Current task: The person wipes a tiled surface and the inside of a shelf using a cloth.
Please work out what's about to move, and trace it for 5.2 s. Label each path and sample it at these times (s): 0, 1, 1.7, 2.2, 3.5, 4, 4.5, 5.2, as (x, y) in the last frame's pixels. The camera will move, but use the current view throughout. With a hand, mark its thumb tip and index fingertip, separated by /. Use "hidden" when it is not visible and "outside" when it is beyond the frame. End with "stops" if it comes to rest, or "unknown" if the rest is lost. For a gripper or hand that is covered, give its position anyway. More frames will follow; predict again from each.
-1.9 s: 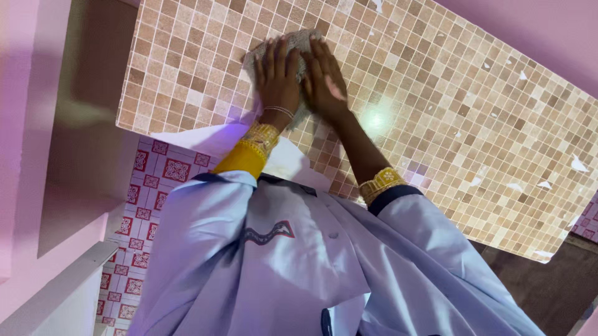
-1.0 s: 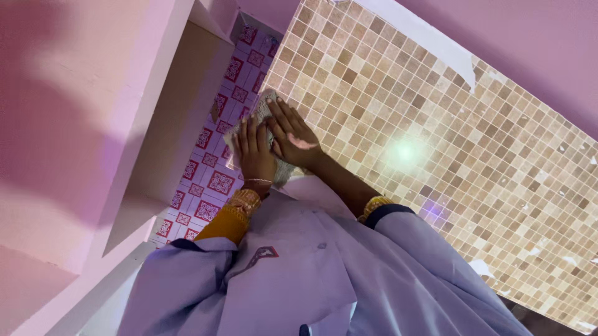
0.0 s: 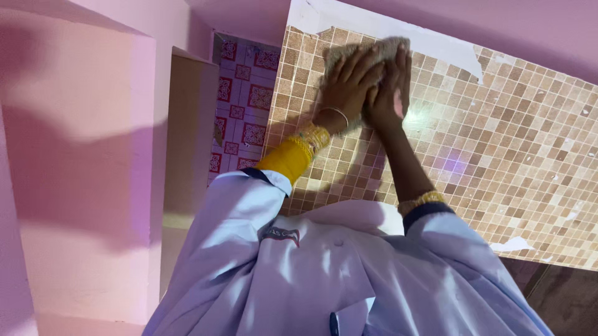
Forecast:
grey-brown woven cleaning cloth: (364, 71) (450, 107) (289, 71) (316, 151) (291, 206) (357, 213) (486, 241) (440, 227)
left hand: (370, 84)/(380, 62) (461, 124)/(467, 100) (300, 86)/(288, 57) (332, 172)/(328, 149) (282, 217)/(294, 206) (347, 222)/(364, 214) (470, 242)/(500, 245) (432, 240)/(450, 229)
right hand: (377, 80)/(391, 59) (456, 120)/(470, 104) (304, 83)/(296, 47) (332, 170)/(334, 145) (306, 228)/(304, 213) (371, 233)/(370, 219) (494, 263)/(498, 247) (444, 243)/(454, 230)

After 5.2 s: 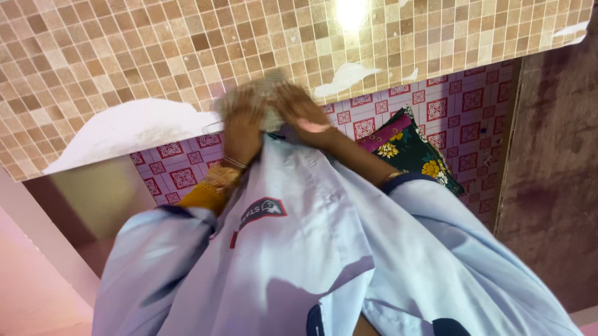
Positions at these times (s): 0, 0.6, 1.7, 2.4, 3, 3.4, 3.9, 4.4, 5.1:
grey-brown woven cleaning cloth: (254, 101) (345, 79) (549, 37) (331, 117) (287, 199) (266, 208) (199, 202) (196, 164) (204, 113)
left hand: (256, 121)/(266, 97) (341, 98)/(355, 72) (534, 54)/(564, 29) (331, 138)/(323, 116) (287, 205)/(272, 194) (268, 217)/(253, 206) (196, 212)/(185, 195) (197, 174)/(181, 160) (197, 119)/(187, 111)
right hand: (283, 119)/(268, 95) (365, 96)/(361, 73) (561, 51)/(575, 29) (355, 129)/(337, 115) (300, 192)/(279, 190) (278, 201)/(260, 200) (208, 192)/(204, 185) (205, 156)/(193, 153) (208, 106)/(199, 102)

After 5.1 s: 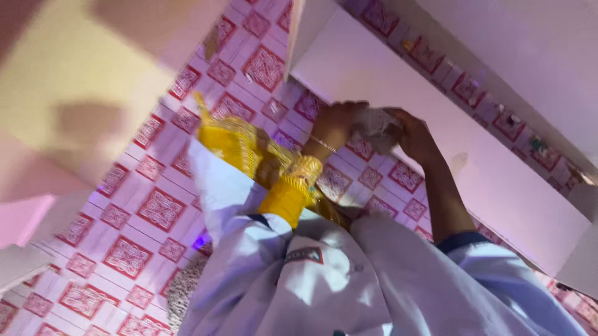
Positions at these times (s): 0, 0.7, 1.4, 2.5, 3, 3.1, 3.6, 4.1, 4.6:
grey-brown woven cleaning cloth: (376, 127) (371, 95) (414, 147) (372, 129) (427, 149) (428, 160) (427, 159) (425, 160) (427, 152)
left hand: (357, 125)/(366, 102) (355, 107)/(363, 96) (406, 148)/(412, 134) (350, 136)/(352, 120) (416, 151)/(421, 137) (413, 162)/(418, 150) (405, 159)/(413, 147) stops
right hand: (390, 127)/(385, 110) (388, 113)/(391, 109) (391, 139)/(400, 125) (352, 141)/(370, 122) (418, 156)/(430, 141) (416, 167)/(428, 152) (416, 160)/(424, 140) (411, 163)/(421, 144) (414, 159)/(414, 149)

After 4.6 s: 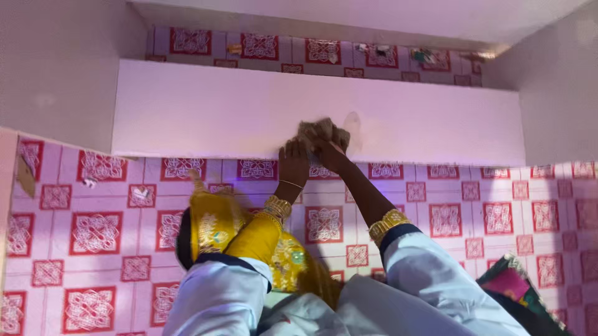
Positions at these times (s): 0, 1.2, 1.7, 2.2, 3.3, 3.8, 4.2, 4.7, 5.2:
grey-brown woven cleaning cloth: (322, 136) (394, 110) (385, 142) (475, 111) (489, 135) (411, 168) (394, 168) outside hidden
left hand: (305, 157)/(299, 141) (385, 120)/(375, 105) (372, 168)/(366, 152) (463, 122)/(463, 110) (484, 148)/(484, 136) (402, 173)/(403, 169) (393, 145)/(401, 130) outside unknown
right hand: (317, 150)/(312, 141) (392, 120)/(389, 103) (384, 154)/(378, 137) (476, 117)/(478, 101) (488, 142)/(498, 126) (410, 170)/(411, 164) (392, 149)/(375, 171) unknown

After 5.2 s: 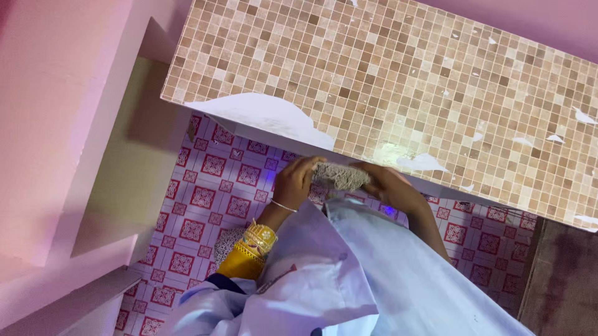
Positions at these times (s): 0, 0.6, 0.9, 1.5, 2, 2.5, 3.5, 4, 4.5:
grey-brown woven cleaning cloth: (338, 176) (303, 103) (300, 97) (257, 32) outside (214, 63) outside (253, 94) (269, 75)
left hand: (308, 167)/(321, 157) (299, 130)/(302, 113) (304, 112)/(297, 93) (271, 44)/(261, 22) outside (220, 72)/(216, 53) outside (257, 109)/(249, 83) (272, 75)/(263, 58)
right hand: (363, 188)/(352, 163) (340, 127)/(333, 117) (309, 108)/(304, 96) (268, 29)/(261, 17) outside (222, 70)/(219, 57) (249, 0)/outside (260, 110)/(255, 93) (275, 89)/(278, 79)

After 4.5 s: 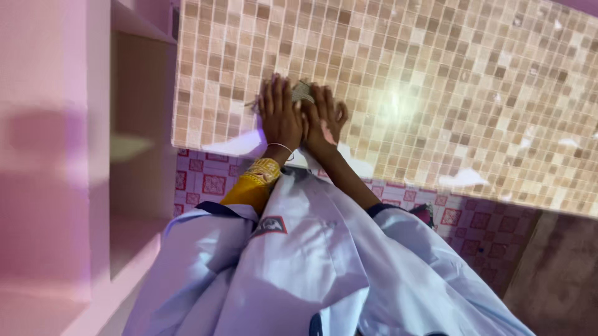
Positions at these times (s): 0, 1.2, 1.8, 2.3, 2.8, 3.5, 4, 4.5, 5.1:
grey-brown woven cleaning cloth: (294, 103) (346, 87) (355, 133) outside (397, 85) (420, 161) (451, 51) (458, 53) (472, 182)
left hand: (298, 104)/(285, 82) (349, 92)/(346, 67) (359, 138)/(359, 112) outside (403, 97)/(401, 80) (431, 164)/(430, 152) (468, 50)/(470, 35) (473, 50)/(468, 38) (482, 190)/(484, 174)
right hand: (303, 119)/(305, 105) (353, 105)/(356, 84) (364, 147)/(364, 127) outside (410, 100)/(415, 78) (433, 171)/(435, 154) (467, 56)/(474, 36) (476, 59)/(481, 39) (487, 192)/(489, 174)

